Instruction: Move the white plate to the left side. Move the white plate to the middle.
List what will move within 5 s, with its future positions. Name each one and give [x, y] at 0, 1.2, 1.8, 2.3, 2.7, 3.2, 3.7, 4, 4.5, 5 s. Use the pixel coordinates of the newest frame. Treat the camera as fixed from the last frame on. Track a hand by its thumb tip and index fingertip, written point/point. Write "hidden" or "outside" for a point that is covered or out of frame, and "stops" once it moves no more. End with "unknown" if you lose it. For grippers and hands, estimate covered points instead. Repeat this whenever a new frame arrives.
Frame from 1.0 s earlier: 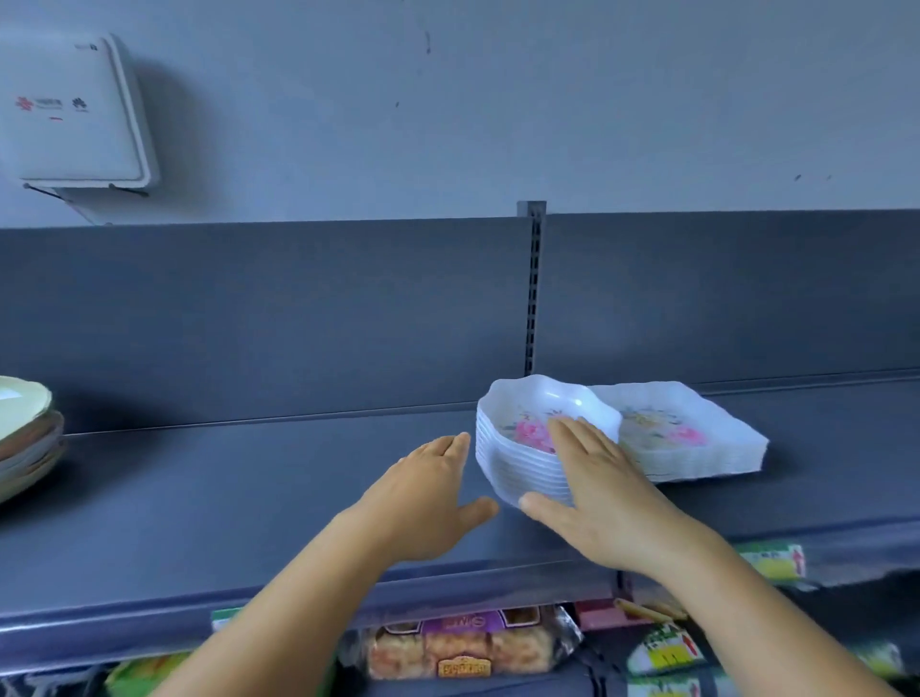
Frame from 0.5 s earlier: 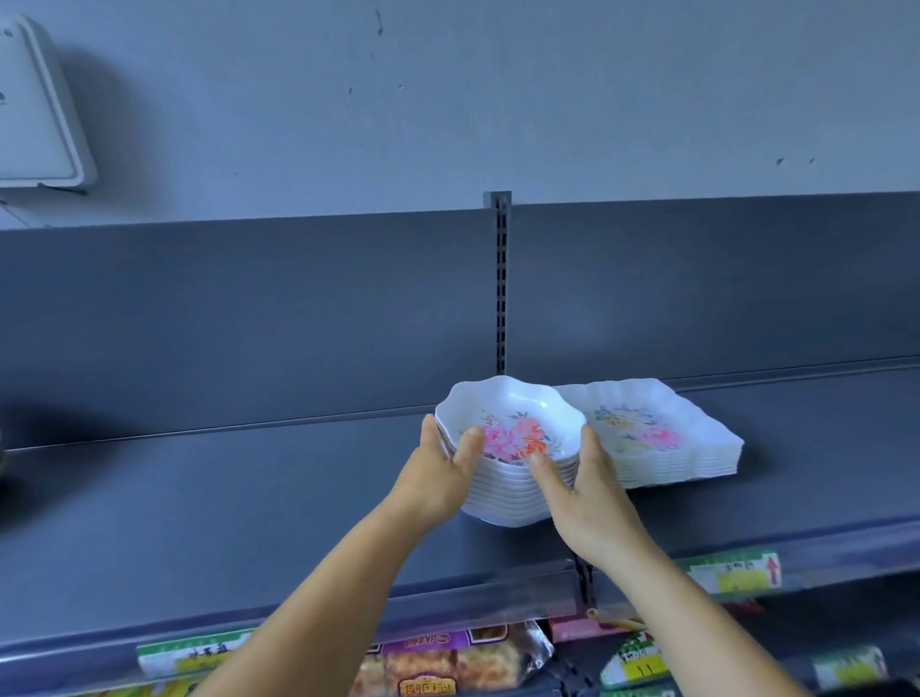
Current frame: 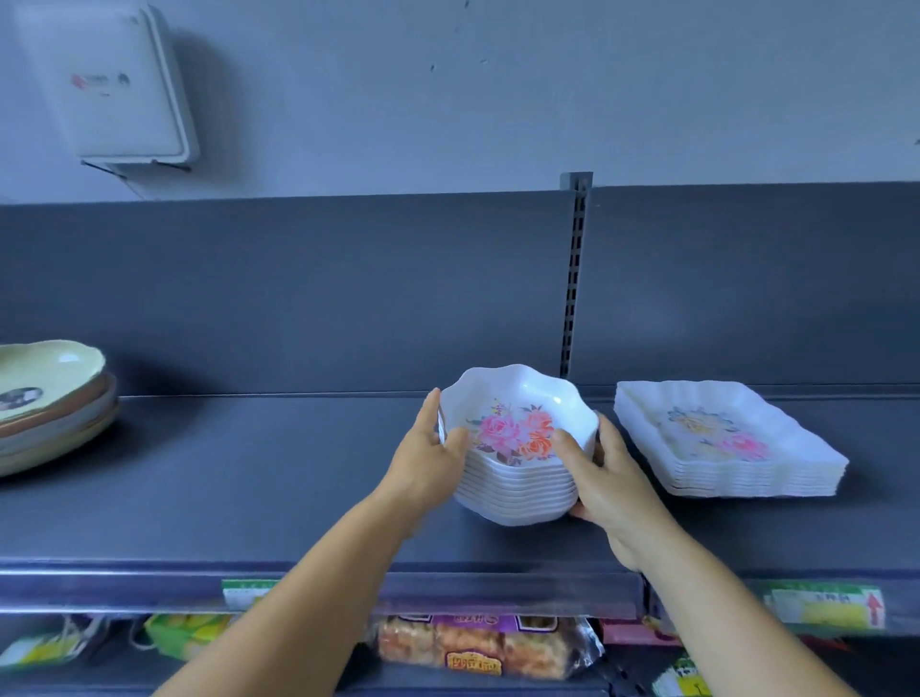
stack of white scalloped floral bowls: [516, 444] [212, 437] [211, 419] [223, 417] [200, 412] stops
stack of white square floral plates: [726, 438] [726, 438] [726, 438] [726, 438] [726, 438] [726, 438] [726, 438] [726, 438] [700, 438] [679, 442]
left hand: [466, 429]/[445, 382] [102, 431]/[94, 388] [117, 444]/[109, 393] [110, 448]/[99, 402] [191, 466]/[188, 406] [461, 506]/[452, 417] [704, 495]/[660, 433] [706, 447]/[657, 397] [681, 429]/[640, 416] [654, 449]/[646, 457]
right hand: [546, 425]/[560, 404] [104, 430]/[199, 392] [137, 431]/[187, 384] [156, 436]/[216, 387] [207, 477]/[264, 392] [480, 515]/[525, 420] [738, 504]/[768, 434] [793, 463]/[828, 416] [798, 441]/[813, 420] [778, 445]/[786, 420]

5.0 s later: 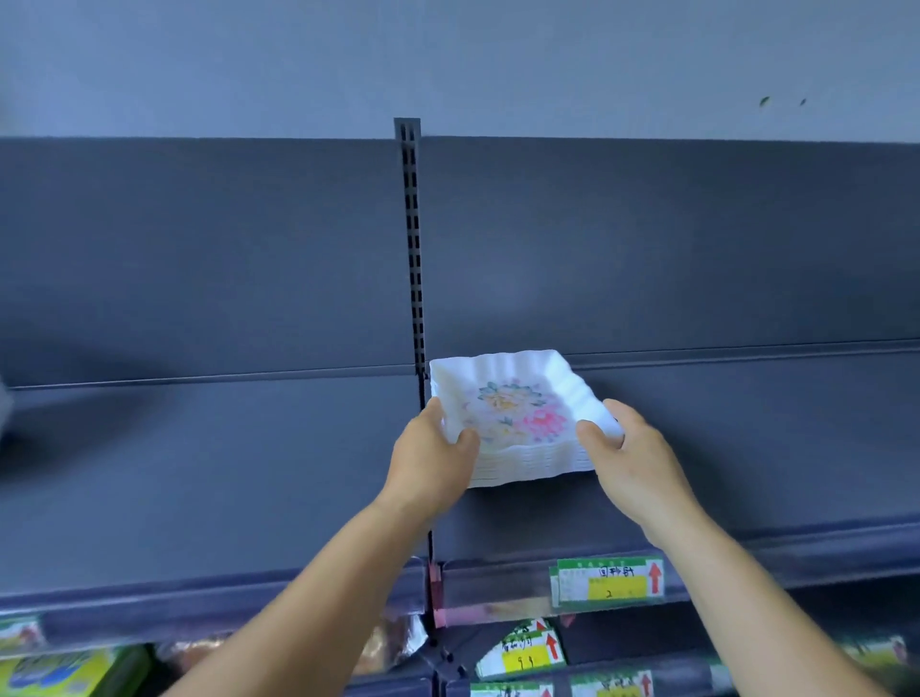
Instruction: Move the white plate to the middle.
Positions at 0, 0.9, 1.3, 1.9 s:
stack of white square floral plates: [517, 417] [223, 436] [164, 426] [156, 419]
left hand: [463, 430]/[455, 439] [70, 476]/[111, 455] outside/[36, 434] [26, 466]/[11, 445]
right hand: [584, 419]/[605, 391] [229, 437]/[280, 399] [136, 440]/[192, 411] [137, 441]/[137, 456]

